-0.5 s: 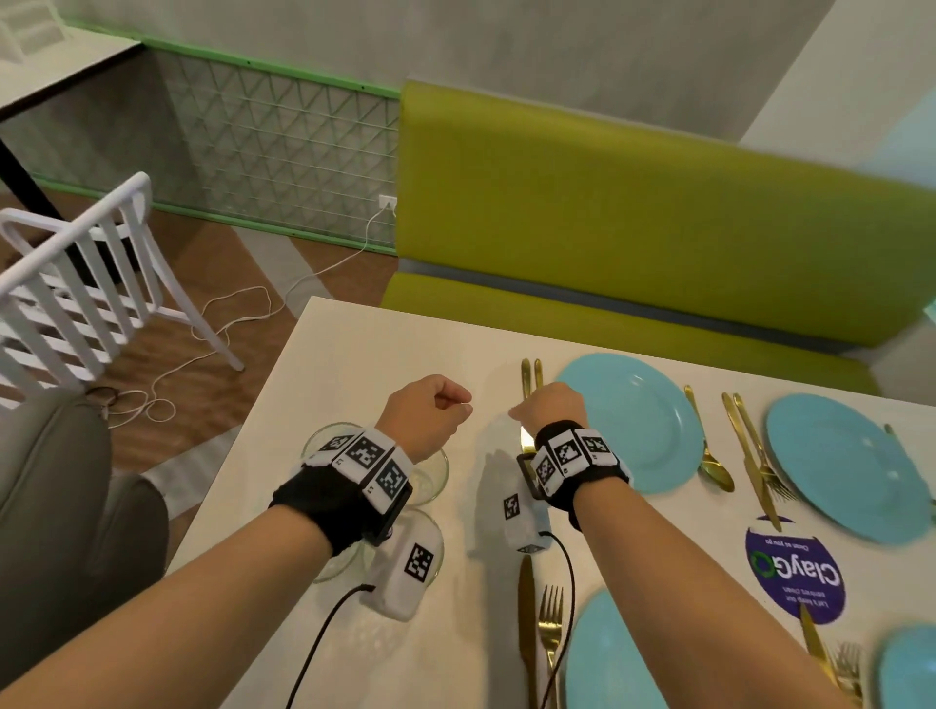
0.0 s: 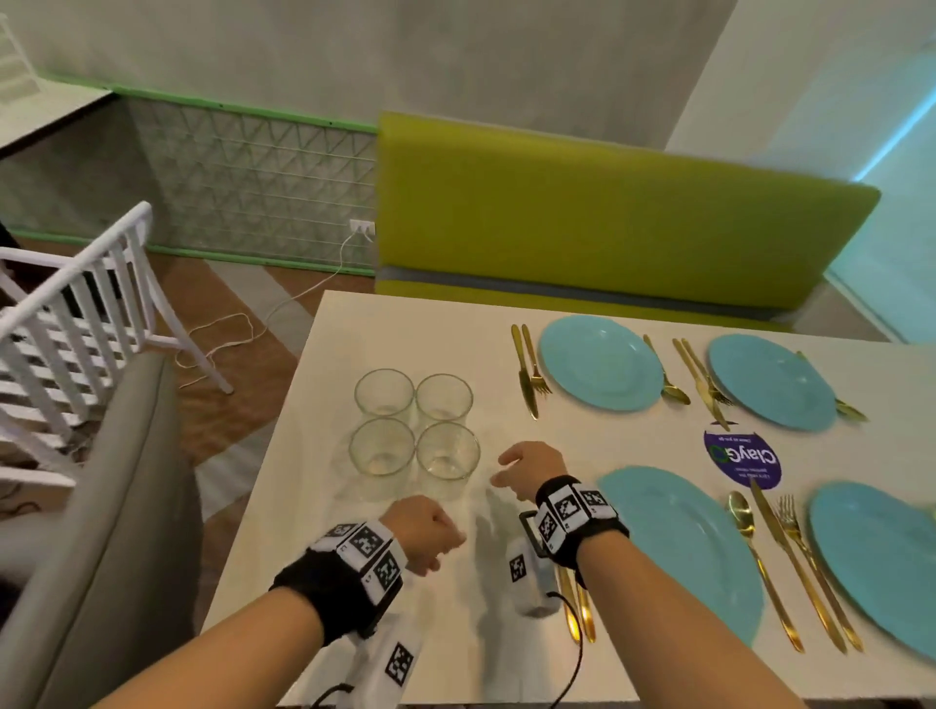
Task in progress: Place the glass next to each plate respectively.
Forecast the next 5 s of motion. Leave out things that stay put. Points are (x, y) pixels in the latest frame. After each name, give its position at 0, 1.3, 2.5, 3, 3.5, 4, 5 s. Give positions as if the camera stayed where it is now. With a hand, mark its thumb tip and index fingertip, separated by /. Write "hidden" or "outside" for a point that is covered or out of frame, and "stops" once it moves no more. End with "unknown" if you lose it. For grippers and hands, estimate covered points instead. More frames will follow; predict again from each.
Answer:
clear textured drinking glass: (382, 450) (417, 457) (787, 417) (784, 425) (775, 437) stops
clear textured drinking glass: (448, 455) (509, 449) (904, 456) (895, 459) stops
left hand: (464, 533)/(456, 543) (436, 497)/(404, 440) (812, 454)/(759, 405) (804, 461)/(756, 411) (792, 473)/(748, 422) (785, 465)/(730, 408) (397, 442)/(336, 412)
right hand: (490, 478)/(500, 463) (482, 483)/(522, 442) (881, 450)/(930, 463) (871, 457)/(918, 464) (867, 471)/(921, 474) (886, 490)/outside (436, 444)/(476, 400)

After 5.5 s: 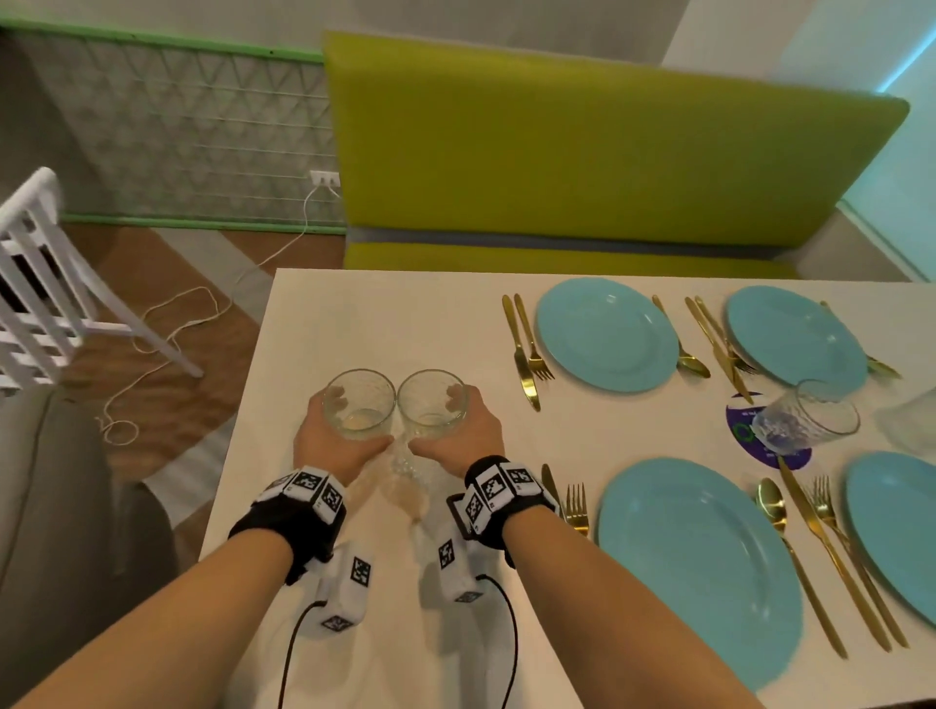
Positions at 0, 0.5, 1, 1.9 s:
clear textured drinking glass: (360, 406) (528, 385) (593, 403) (598, 413)
clear textured drinking glass: (431, 406) (665, 390) (725, 418) (726, 421)
left hand: (387, 439)/(339, 391) (554, 423)/(507, 364) (620, 441)/(572, 380) (619, 451)/(576, 391)
right hand: (412, 443)/(448, 391) (643, 408)/(686, 384) (708, 428)/(753, 419) (715, 455)/(772, 429)

